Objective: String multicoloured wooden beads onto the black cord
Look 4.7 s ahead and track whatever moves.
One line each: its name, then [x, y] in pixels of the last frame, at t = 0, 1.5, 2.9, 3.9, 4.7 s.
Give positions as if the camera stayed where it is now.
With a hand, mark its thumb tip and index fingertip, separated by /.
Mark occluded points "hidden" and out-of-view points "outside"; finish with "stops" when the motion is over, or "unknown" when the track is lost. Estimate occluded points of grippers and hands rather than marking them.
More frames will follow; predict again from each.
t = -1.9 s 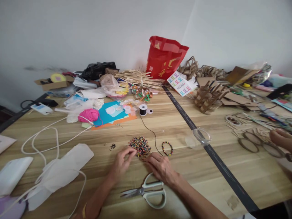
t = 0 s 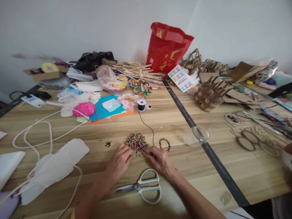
left hand: [131, 154]/[134, 156] [137, 158]/[137, 158] [138, 160]/[139, 159] stops
right hand: [148, 154]/[146, 157] [143, 157]/[143, 159] [143, 158]/[143, 162] stops

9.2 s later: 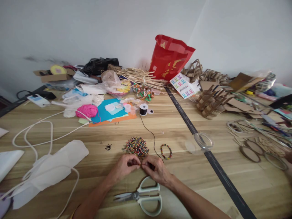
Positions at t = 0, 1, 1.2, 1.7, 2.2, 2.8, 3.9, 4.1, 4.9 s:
left hand: [139, 167]/[140, 167] [140, 165]/[140, 167] [140, 166]/[140, 167] [137, 158]/[136, 159] [137, 162]/[141, 162] [137, 161]/[141, 162] [141, 161]/[143, 162] [141, 161]/[143, 163] [141, 158]/[143, 160]
right hand: [143, 166]/[143, 169] [142, 168]/[141, 165] [141, 168]/[141, 166] [146, 159]/[146, 163] [152, 156]/[152, 159] [153, 152]/[153, 155] [151, 153]/[152, 156] [151, 154]/[151, 157] [146, 159]/[147, 162]

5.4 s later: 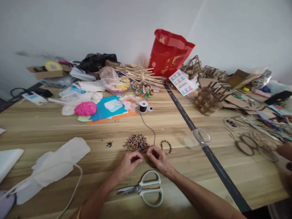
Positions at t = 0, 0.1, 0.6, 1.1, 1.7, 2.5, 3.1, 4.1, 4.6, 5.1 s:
right hand: [147, 153]/[148, 156] [146, 153]/[148, 156] [145, 155]/[146, 158] [145, 158]/[145, 160] [145, 160]/[146, 162] [145, 161]/[146, 163] stops

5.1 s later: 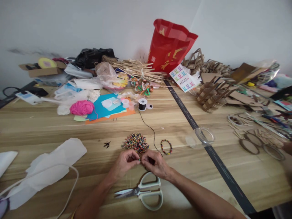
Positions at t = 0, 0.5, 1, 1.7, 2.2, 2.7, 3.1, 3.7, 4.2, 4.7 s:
left hand: [141, 162]/[138, 161] [141, 163]/[139, 162] [141, 163]/[140, 163] [140, 161]/[138, 162] [140, 161]/[137, 162] [141, 161]/[140, 162] [141, 160]/[140, 164] [133, 150]/[132, 153] [131, 153]/[135, 155] [132, 153]/[135, 154]
right hand: [143, 162]/[143, 164] [141, 164]/[143, 163] [140, 164]/[142, 163] [145, 159]/[146, 162] [141, 162]/[141, 161] [142, 160]/[143, 162] [141, 161]/[142, 163] [144, 155]/[145, 158] stops

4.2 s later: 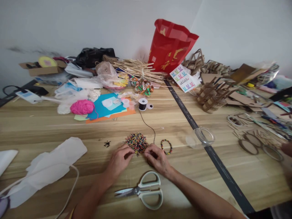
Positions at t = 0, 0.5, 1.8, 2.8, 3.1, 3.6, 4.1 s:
left hand: [132, 153]/[135, 155] [132, 153]/[135, 154] [139, 158]/[137, 158] [140, 159]/[139, 159] stops
right hand: [145, 153]/[146, 157] [145, 154]/[146, 157] [144, 156]/[144, 158] [143, 159]/[143, 161] stops

